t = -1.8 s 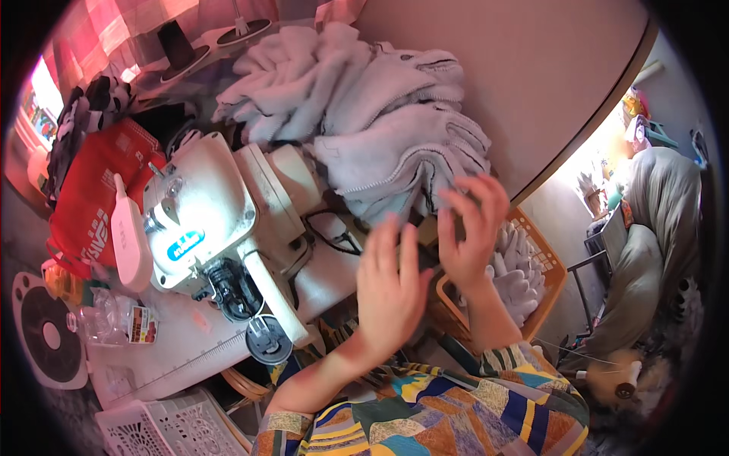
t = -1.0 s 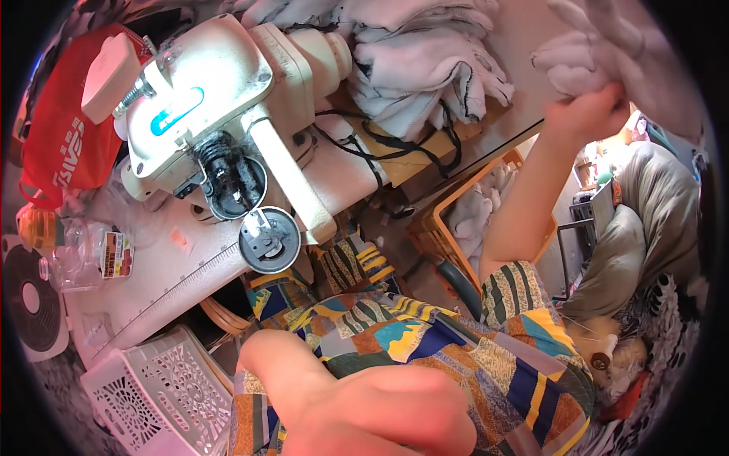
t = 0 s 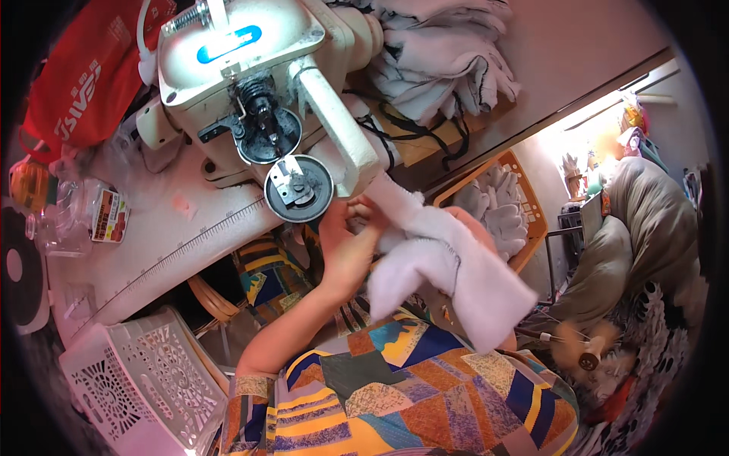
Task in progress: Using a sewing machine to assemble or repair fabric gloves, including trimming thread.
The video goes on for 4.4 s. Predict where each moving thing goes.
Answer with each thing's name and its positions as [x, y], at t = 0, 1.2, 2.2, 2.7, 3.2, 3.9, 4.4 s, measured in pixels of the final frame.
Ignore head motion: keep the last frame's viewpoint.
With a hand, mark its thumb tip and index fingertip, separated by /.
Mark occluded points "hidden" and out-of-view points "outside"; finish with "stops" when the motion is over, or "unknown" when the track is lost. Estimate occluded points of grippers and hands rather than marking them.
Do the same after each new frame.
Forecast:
white fleece glove with black inside: [444, 260] [304, 262] [275, 318] [267, 325] [265, 336] [255, 331] [263, 334]
red and black thread snips: hidden hidden hidden hidden [293, 299] [295, 284] [290, 292]
left hand: [388, 214]/[373, 200] [293, 278]/[268, 252] [246, 310]/[256, 280] [250, 307]/[251, 290] [257, 309]/[262, 295] [223, 307]/[249, 299] [246, 315]/[254, 298]
right hand: [449, 223]/[429, 218] [329, 280]/[317, 241] [400, 229]/[393, 230] [368, 264]/[375, 255] [261, 302]/[253, 296] [290, 300]/[298, 290] [283, 310]/[290, 294]

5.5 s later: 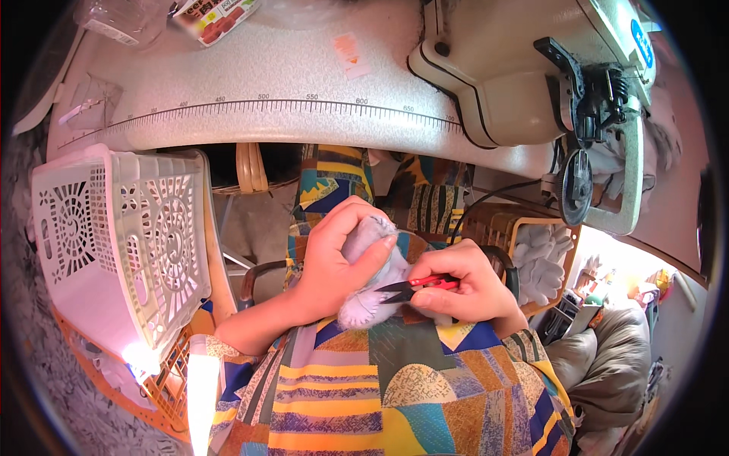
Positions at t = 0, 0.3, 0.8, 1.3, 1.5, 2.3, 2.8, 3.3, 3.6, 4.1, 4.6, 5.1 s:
white fleece glove with black inside: [376, 274] [378, 273] [392, 267] [396, 270] [350, 232] [347, 231] [364, 242] [356, 252] [358, 257] [359, 256] [357, 251] [354, 246]
red and black thread snips: [415, 287] [416, 291] [453, 245] [476, 259] [501, 251] [487, 273] [553, 255] [415, 257] [416, 257] [422, 259] [419, 253] [358, 269]
left hand: [389, 242]/[383, 227] [391, 245]/[386, 226] [410, 303]/[412, 242] [394, 278]/[400, 257] [374, 283]/[379, 277] [360, 261]/[373, 242] [361, 240]/[360, 219] [369, 257]/[366, 232] [378, 264]/[374, 235] [381, 260]/[379, 238] [377, 256]/[374, 234] [388, 278]/[380, 255]
right hand: [410, 306]/[417, 294] [401, 321]/[401, 285] [394, 287]/[422, 256] [420, 301]/[437, 271] [463, 315]/[469, 262] [438, 311]/[451, 292] [530, 286]/[515, 243] [414, 272]/[408, 228] [415, 273]/[410, 233] [421, 274]/[424, 235] [422, 269]/[432, 233] [381, 277]/[371, 256]

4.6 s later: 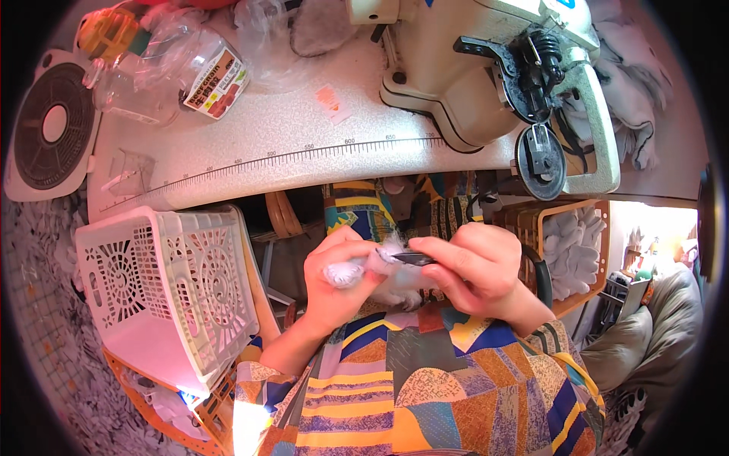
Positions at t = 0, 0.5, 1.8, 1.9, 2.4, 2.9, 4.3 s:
white fleece glove with black inside: [370, 268] [368, 264] [385, 263] [383, 261] [376, 251] [342, 230] [349, 197]
red and black thread snips: [415, 259] [368, 281] [437, 251] [434, 247] hidden hidden hidden
left hand: [389, 270]/[382, 251] [402, 288]/[391, 268] [396, 276]/[392, 260] [395, 273]/[390, 257] [320, 291]/[320, 284] [250, 219]/[302, 153] [289, 199]/[285, 195]
right hand: [423, 273]/[419, 238] [392, 287]/[374, 267] [409, 269]/[415, 240] [416, 252]/[423, 236] [469, 248]/[481, 205] [368, 217]/[386, 208] [388, 146]/[359, 126]

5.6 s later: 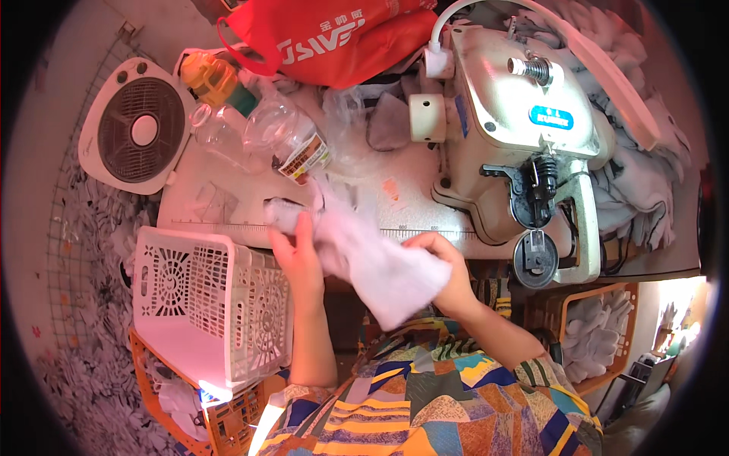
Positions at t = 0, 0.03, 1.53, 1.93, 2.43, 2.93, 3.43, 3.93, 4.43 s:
white fleece glove with black inside: [367, 256] [365, 250] [376, 239] [383, 289] [378, 264] [388, 271] [372, 273] [387, 280] [399, 274]
left hand: [303, 220]/[281, 208] [305, 219]/[275, 208] [378, 279]/[367, 291] [342, 284]/[366, 261] [372, 282]/[335, 263] [393, 282]/[378, 269] [364, 258]/[338, 240] [368, 264]/[365, 244] [406, 297]/[397, 278]
right hand: [406, 267]/[409, 249] [401, 262]/[408, 247] [398, 220]/[401, 190] [420, 277]/[401, 249] [400, 291]/[405, 240] [389, 253]/[395, 235] [393, 285]/[372, 252] [414, 298]/[382, 236] [407, 260]/[405, 238]

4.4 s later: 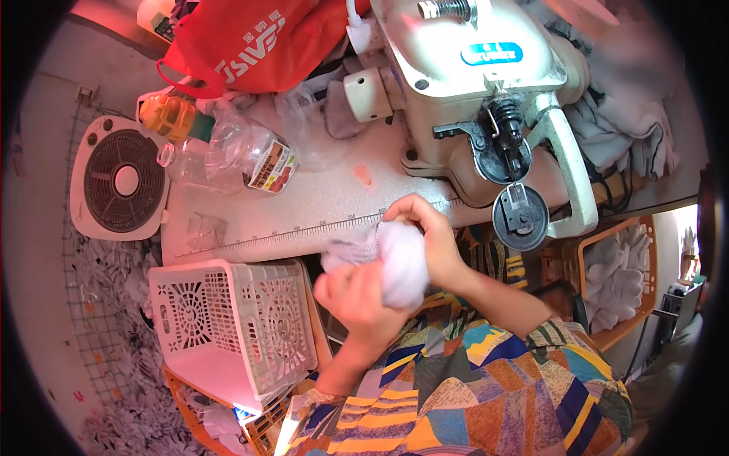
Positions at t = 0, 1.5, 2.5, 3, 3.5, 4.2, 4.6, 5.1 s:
white fleece glove with black inside: [387, 260] [371, 266] [362, 256] [394, 249] [403, 254] [403, 241] [393, 236] [343, 202]
left hand: [400, 281]/[383, 265] [363, 252]/[351, 237] [344, 239]/[326, 220] [393, 276]/[379, 263] [413, 280]/[407, 265] [379, 236]/[378, 209] [405, 261]/[391, 240] [394, 263]/[389, 259]
right hand: [393, 243]/[386, 221] [388, 293]/[349, 223] [369, 269]/[359, 233] [379, 243]/[385, 204] [401, 240]/[400, 218] [415, 255]/[378, 185] [376, 218]/[381, 176] [371, 254]/[351, 231]

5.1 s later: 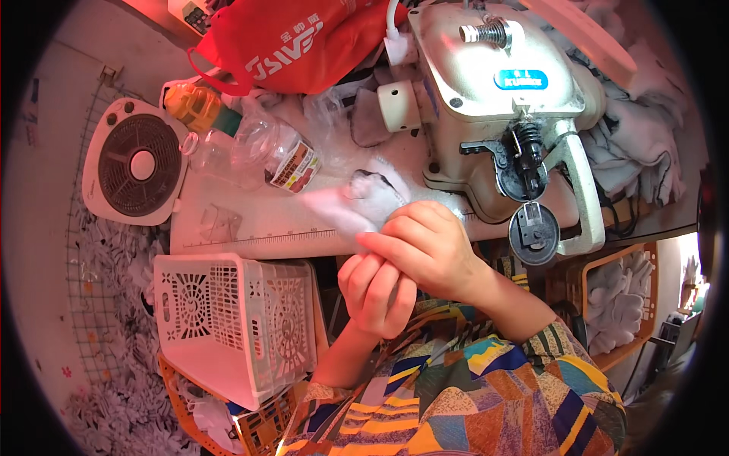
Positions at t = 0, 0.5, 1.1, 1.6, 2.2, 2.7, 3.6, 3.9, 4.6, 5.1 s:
white fleece glove with black inside: [367, 207] [390, 247] [404, 248] [400, 251] [363, 232] [355, 244] [428, 279] [464, 285] [467, 273] [467, 273]
left hand: [410, 271]/[406, 266] [412, 278]/[400, 276] [377, 241]/[381, 224] [384, 249]/[377, 230] [336, 249]/[320, 236] [423, 285]/[424, 268] [354, 277]/[354, 271] [390, 247]/[380, 234] [399, 227]/[397, 224] [403, 245]/[404, 247]
right hand: [389, 260]/[373, 236] [388, 235]/[399, 208] [427, 265]/[382, 170] [418, 274]/[395, 166] [384, 298]/[377, 291] [404, 258]/[365, 229] [496, 274]/[481, 264] [501, 291]/[496, 283] [523, 296]/[520, 291] [494, 299]/[507, 291]

